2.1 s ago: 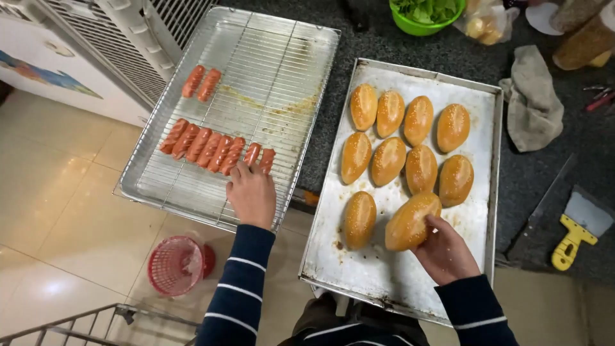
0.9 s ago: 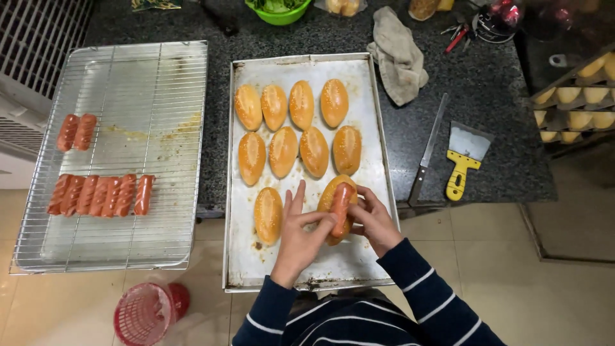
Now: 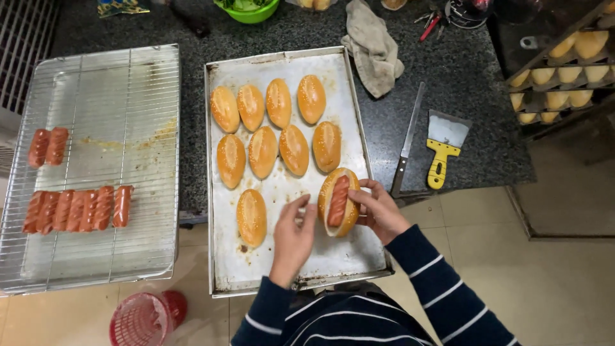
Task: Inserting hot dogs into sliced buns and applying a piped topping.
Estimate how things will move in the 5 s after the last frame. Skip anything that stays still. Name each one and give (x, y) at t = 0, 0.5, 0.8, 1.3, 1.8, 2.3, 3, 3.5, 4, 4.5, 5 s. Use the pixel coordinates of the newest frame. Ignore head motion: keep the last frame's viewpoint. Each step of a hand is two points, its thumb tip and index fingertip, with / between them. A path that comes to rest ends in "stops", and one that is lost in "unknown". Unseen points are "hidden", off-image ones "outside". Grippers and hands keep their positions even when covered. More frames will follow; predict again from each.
sesame bun: (338, 202) (356, 208) stops
sesame bun: (252, 217) (252, 217) (252, 217) (252, 217) (241, 217) (243, 215) (279, 206) (283, 208) (302, 206) (316, 214) (305, 222)
scored hot dog sausage: (338, 201) (357, 210) stops
scored hot dog sausage: (122, 206) (122, 206) (122, 206) (122, 206) (131, 196) (196, 218) (276, 213) (283, 204) (305, 203) (323, 213) (326, 213)
left hand: (315, 206)/(310, 198) (341, 209)/(337, 210) (325, 224)/(323, 217) (124, 212)/(115, 216) (145, 205)/(139, 211) (202, 229)/(206, 225) (281, 219)/(282, 219) (289, 217)/(281, 212) (290, 214)/(290, 205) (312, 229)/(303, 220) (140, 220)/(129, 217)
right hand: (348, 192)/(355, 183) (362, 191)/(369, 191) (365, 182)/(372, 175) (267, 204)/(283, 192) (243, 209)/(267, 196) (247, 208)/(262, 192) (290, 207)/(291, 188) (297, 206)/(299, 188) (313, 198)/(326, 182) (335, 200)/(338, 186) (325, 138)/(342, 136)

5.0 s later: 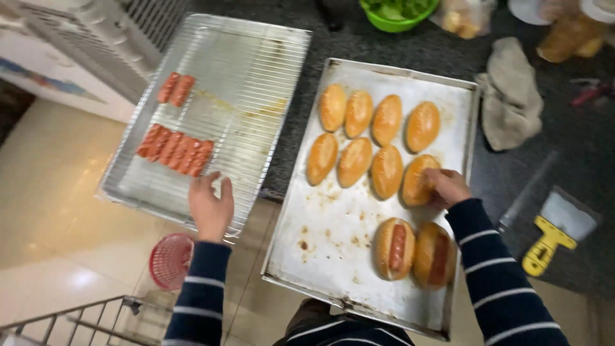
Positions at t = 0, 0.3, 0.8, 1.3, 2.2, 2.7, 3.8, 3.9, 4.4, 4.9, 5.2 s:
sesame bun: (419, 180) (417, 179) (420, 182) (353, 205) (362, 215) (360, 215) (357, 244) stops
sesame bun: (386, 171) (386, 171) (386, 171) (386, 171) (386, 171) (386, 171) (386, 171) (385, 173) (380, 172) (368, 175) (345, 193)
scored hot dog sausage: (200, 159) (200, 159) (206, 151) (347, 213) (358, 220) (359, 211) (357, 241) stops
scored hot dog sausage: (188, 156) (188, 156) (188, 156) (188, 156) (188, 156) (188, 156) (188, 156) (188, 156) (199, 153) (210, 163) (234, 167)
left hand: (226, 180)/(218, 174) (206, 168)/(195, 162) (209, 166)/(199, 166) (343, 221)/(344, 220) (358, 229)/(353, 219) (334, 216)/(330, 201) (218, 173)/(207, 166) (197, 167)/(185, 160) (202, 167)/(192, 164) (210, 178)/(202, 177) (233, 176)/(233, 179)
right hand: (419, 169)/(434, 173) (417, 167)/(438, 174) (421, 178)/(437, 174) (354, 209)/(360, 198) (373, 220)/(376, 206) (374, 212)/(383, 198) (393, 170)/(412, 164) (395, 162)/(410, 164) (383, 162)/(404, 166) (383, 168)/(388, 164) (356, 187)/(360, 178)

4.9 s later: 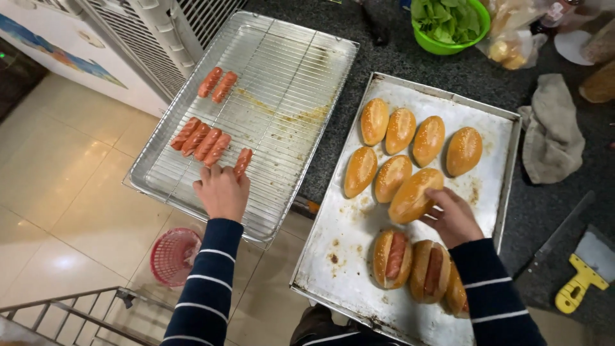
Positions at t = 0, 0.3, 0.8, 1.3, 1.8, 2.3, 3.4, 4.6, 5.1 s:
sesame bun: (415, 195) (392, 212) (384, 225) (390, 230) (386, 232) (384, 231) (353, 245) stops
sesame bun: (392, 178) (392, 178) (392, 178) (392, 178) (392, 178) (392, 178) (392, 178) (392, 179) (386, 215)
scored hot dog sausage: (242, 163) (270, 170) (386, 232) (395, 237) (387, 231) (383, 231) (355, 243) stops
scored hot dog sausage: (217, 149) (217, 149) (217, 149) (217, 149) (217, 149) (217, 149) (217, 149) (234, 156) (388, 222)
left hand: (239, 178)/(230, 176) (266, 180)/(264, 182) (377, 238)/(379, 239) (386, 243)/(386, 240) (386, 248)/(376, 240) (379, 245)/(372, 236) (336, 243)/(326, 233) (234, 170)/(228, 168) (381, 230)/(382, 229)
right hand: (425, 189)/(425, 185) (398, 205)/(398, 196) (380, 224)/(383, 211) (389, 228)/(390, 215) (388, 231)/(391, 215) (393, 231)/(393, 216) (379, 212)/(385, 209) (393, 171)/(413, 173) (397, 222)/(399, 203)

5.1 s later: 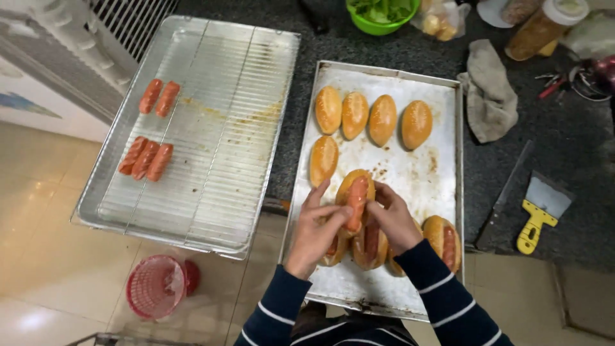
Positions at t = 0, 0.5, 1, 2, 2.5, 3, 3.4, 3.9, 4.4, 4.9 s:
sesame bun: (355, 198) (375, 200) (375, 199) (426, 185) stops
sesame bun: (323, 161) (323, 161) (323, 161) (323, 161) (323, 161) (322, 161) (311, 157) (316, 156) (325, 175) (340, 181)
scored hot dog sausage: (356, 204) (383, 202) (384, 200) (430, 182) stops
scored hot dog sausage: (159, 161) (159, 161) (159, 161) (159, 161) (159, 161) (159, 161) (165, 156) (166, 157) (326, 179) (340, 177)
left hand: (351, 213)/(352, 212) (383, 218)/(370, 212) (380, 215)/(367, 203) (421, 174)/(405, 178) (329, 168)/(324, 163) (153, 179)/(143, 174) (170, 170)/(160, 165) (168, 170)/(158, 171) (323, 192)/(320, 191) (340, 192)/(332, 190)
right hand: (366, 202)/(365, 183) (382, 208)/(383, 187) (387, 209)/(389, 185) (436, 180)/(433, 172) (453, 158)/(453, 166) (335, 153)/(343, 155) (313, 145)/(331, 149) (316, 148)/(331, 147) (328, 183)/(331, 168) (342, 191)/(346, 175)

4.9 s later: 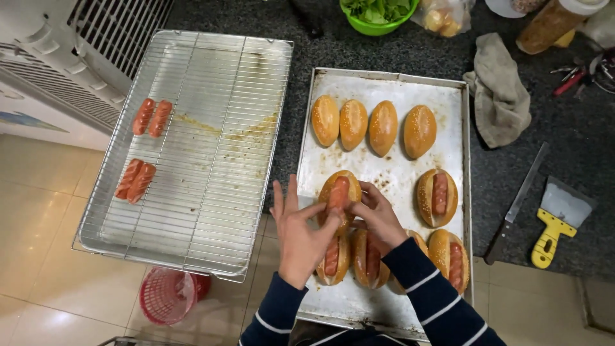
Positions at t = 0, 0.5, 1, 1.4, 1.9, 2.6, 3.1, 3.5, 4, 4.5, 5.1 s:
sesame bun: (339, 197) (341, 198) (369, 189) (393, 187) (393, 196) stops
sesame bun: (419, 131) (419, 131) (419, 131) (419, 131) (419, 131) (407, 129) (353, 149) (302, 193) (324, 201) (328, 200) (349, 189)
scored hot dog sausage: (337, 197) (338, 196) (367, 185) (393, 186) (398, 192) stops
scored hot dog sausage: (141, 183) (141, 183) (141, 183) (141, 183) (141, 183) (141, 183) (142, 179) (273, 197) (323, 210) (326, 200) (347, 184)
left hand: (339, 212)/(331, 209) (339, 209)/(332, 200) (331, 188)/(327, 177) (384, 176)/(379, 176) (357, 181)/(345, 169) (138, 192)/(134, 191) (146, 191)/(134, 196) (272, 213)/(274, 210) (329, 217)/(322, 219) (334, 211)/(318, 207) (325, 177)/(328, 174)
right hand: (343, 207)/(347, 187) (351, 199)/(353, 184) (386, 182)/(385, 171) (407, 184)/(412, 177) (422, 149)/(429, 140) (411, 124)/(421, 126) (376, 143)/(373, 145) (316, 195)/(322, 176) (342, 211)/(339, 184) (340, 210)/(345, 185) (357, 190)/(367, 168)

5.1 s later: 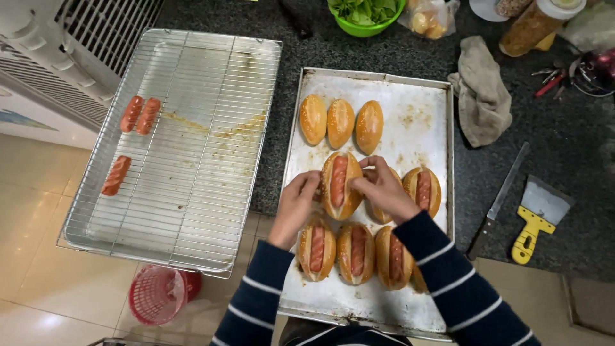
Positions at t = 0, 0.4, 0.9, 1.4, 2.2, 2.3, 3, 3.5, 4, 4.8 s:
sesame bun: (369, 127) (369, 127) (369, 127) (369, 126) (308, 184) (305, 191) (314, 191) (315, 192) (314, 181) (323, 191)
scored hot dog sausage: (338, 181) (351, 183) (342, 178) stops
scored hot dog sausage: (115, 175) (115, 175) (115, 175) (122, 173) (239, 179) (279, 188) (312, 192) (311, 191) (313, 179) (324, 188)
left hand: (317, 175)/(321, 173) (341, 178)/(334, 179) (195, 182)/(183, 173) (117, 182)/(108, 183) (235, 194)/(238, 190) (273, 200)/(275, 201) (312, 211)/(309, 205) (307, 207)/(303, 195) (298, 177)/(295, 176) (188, 153)/(177, 145)
right hand: (349, 188)/(359, 167) (359, 186)/(366, 174) (379, 124)/(392, 119) (368, 117)/(381, 117) (309, 178)/(318, 161) (301, 186)/(312, 167) (322, 199)/(328, 170) (320, 193)/(330, 167) (319, 175)/(329, 160) (349, 111)/(367, 112)

